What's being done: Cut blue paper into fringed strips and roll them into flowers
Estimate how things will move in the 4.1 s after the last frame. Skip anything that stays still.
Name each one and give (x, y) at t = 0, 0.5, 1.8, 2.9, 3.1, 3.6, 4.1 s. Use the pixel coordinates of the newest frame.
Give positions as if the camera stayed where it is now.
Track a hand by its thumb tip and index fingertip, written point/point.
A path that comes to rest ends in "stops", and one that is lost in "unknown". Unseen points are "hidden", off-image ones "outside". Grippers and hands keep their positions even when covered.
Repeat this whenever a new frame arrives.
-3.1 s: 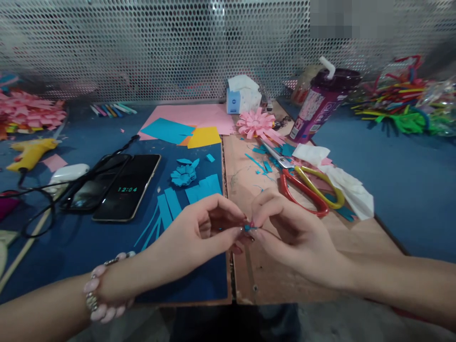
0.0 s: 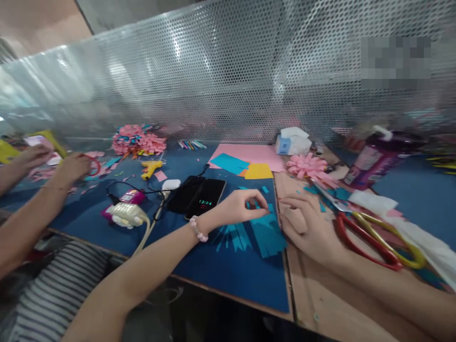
left hand: (272, 214)/(269, 211) (277, 212)/(271, 211) (273, 208)/(270, 207) (271, 200)/(267, 202) stops
right hand: (285, 215)/(281, 203) (284, 226)/(280, 212) (292, 220)/(281, 211) (296, 215)/(284, 209) (299, 217)/(282, 210) (302, 220)/(290, 218) (292, 216)/(286, 210)

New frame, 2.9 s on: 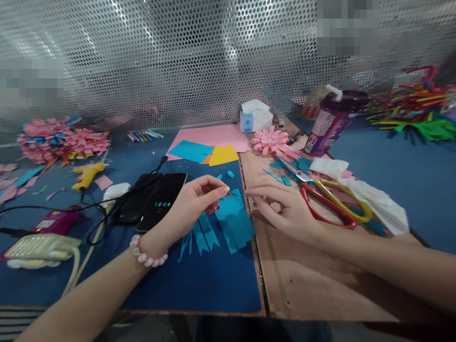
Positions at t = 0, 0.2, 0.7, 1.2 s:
right hand: (257, 199)/(243, 196) (260, 200)/(242, 196) (263, 203)/(250, 204) (253, 201)/(245, 196)

